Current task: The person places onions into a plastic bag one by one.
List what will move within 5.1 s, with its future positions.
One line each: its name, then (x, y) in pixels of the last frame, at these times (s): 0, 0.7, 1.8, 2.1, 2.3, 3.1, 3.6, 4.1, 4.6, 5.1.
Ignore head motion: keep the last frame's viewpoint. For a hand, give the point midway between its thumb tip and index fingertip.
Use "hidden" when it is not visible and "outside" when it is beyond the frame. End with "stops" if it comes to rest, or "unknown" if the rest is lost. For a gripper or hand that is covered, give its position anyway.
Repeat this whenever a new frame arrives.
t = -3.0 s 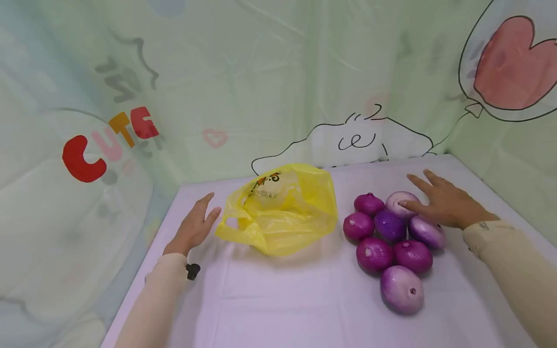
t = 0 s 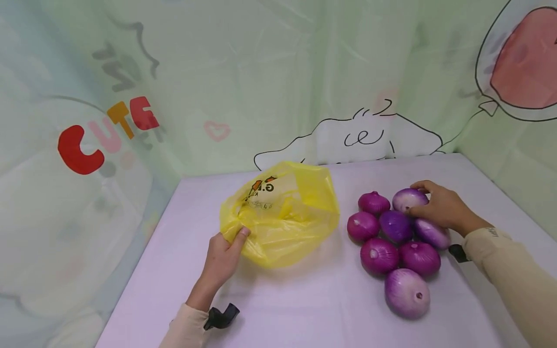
yellow plastic bag: (280, 215) (280, 216) (285, 223) (284, 223) (282, 223) (280, 225) (283, 223) (287, 225) (290, 228) (293, 233)
purple and white onion: (410, 202) (413, 193) (363, 188) (352, 191) (345, 190) (304, 213) (290, 228) (287, 237) (286, 244) (285, 248)
left hand: (261, 234) (261, 235) (264, 241) (265, 238) (265, 239) (268, 240) (269, 240) (268, 243) stops
right hand: (421, 198) (422, 187) (373, 184) (361, 188) (354, 189) (312, 212) (298, 227) (294, 236) (292, 242) (292, 247)

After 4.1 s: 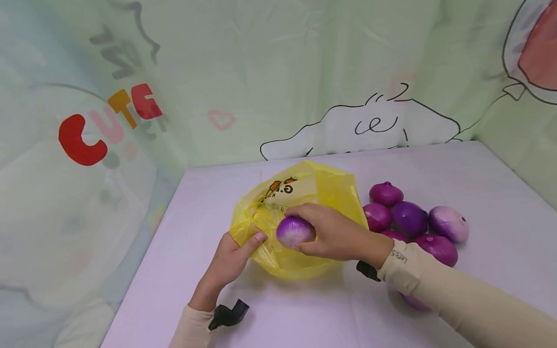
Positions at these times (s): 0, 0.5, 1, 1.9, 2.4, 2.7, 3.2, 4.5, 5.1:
yellow plastic bag: (296, 218) (298, 221) (302, 227) (302, 229) stops
purple and white onion: (296, 232) (294, 237) (291, 241) (301, 247) (303, 248) (306, 256) stops
right hand: (303, 231) (302, 237) (302, 241) (304, 242) (306, 241) (312, 239) (337, 235) (425, 281) (414, 292)

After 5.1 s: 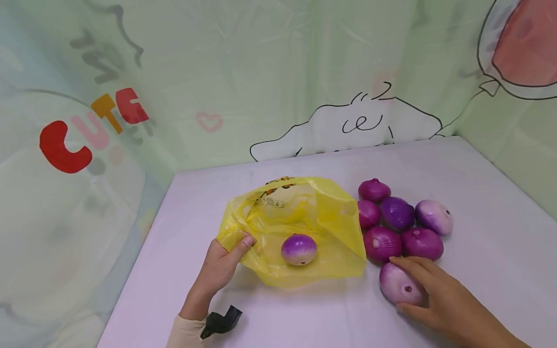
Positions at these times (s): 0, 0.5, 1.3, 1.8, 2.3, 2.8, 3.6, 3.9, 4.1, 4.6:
pale lilac onion: (402, 282) (402, 282) (383, 248) (360, 235) (338, 223) (313, 222) (303, 225) (303, 226) (303, 227) (302, 233)
right hand: (403, 284) (402, 283) (387, 252) (365, 238) (344, 227) (318, 225) (309, 227) stops

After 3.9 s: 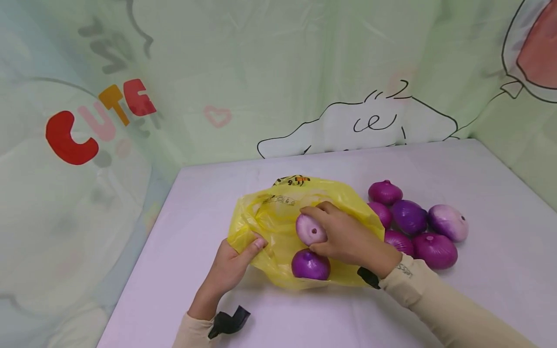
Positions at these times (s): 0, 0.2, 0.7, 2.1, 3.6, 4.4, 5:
right hand: (318, 230) (317, 230) (317, 231) (325, 236) (419, 243) (431, 245) (431, 254)

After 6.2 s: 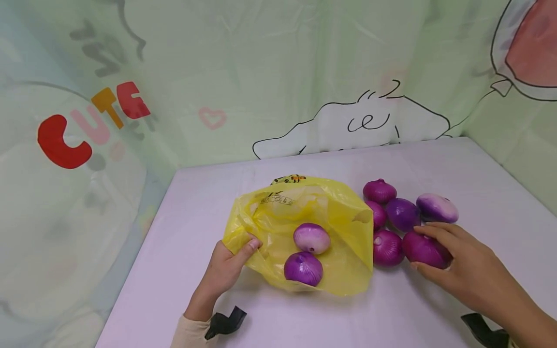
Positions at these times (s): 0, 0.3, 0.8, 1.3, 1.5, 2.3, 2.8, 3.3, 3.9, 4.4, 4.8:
magenta onion: (425, 249) (423, 247) (415, 245) (401, 244) (398, 243) (381, 240) (367, 238) (344, 235) (308, 237) (295, 237) (286, 238)
right hand: (425, 250) (421, 249) (412, 249) (400, 248) (395, 248) (380, 248) (366, 247) (344, 242) (310, 239) (297, 238) (289, 239)

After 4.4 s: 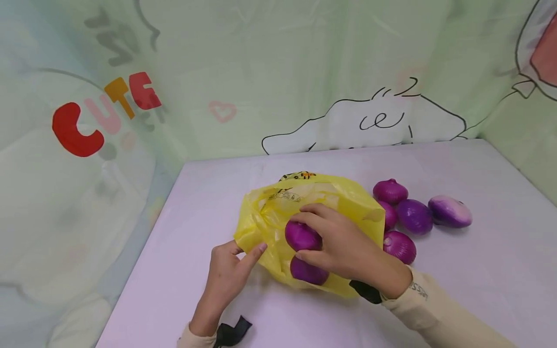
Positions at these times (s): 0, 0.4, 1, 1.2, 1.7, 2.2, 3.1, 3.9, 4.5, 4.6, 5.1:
magenta onion: (304, 235) (295, 235) (288, 241) (288, 242) (287, 249) stops
right hand: (307, 236) (298, 236) (292, 241) (292, 242) (298, 241) (320, 240) (402, 230) (399, 245) (393, 250) stops

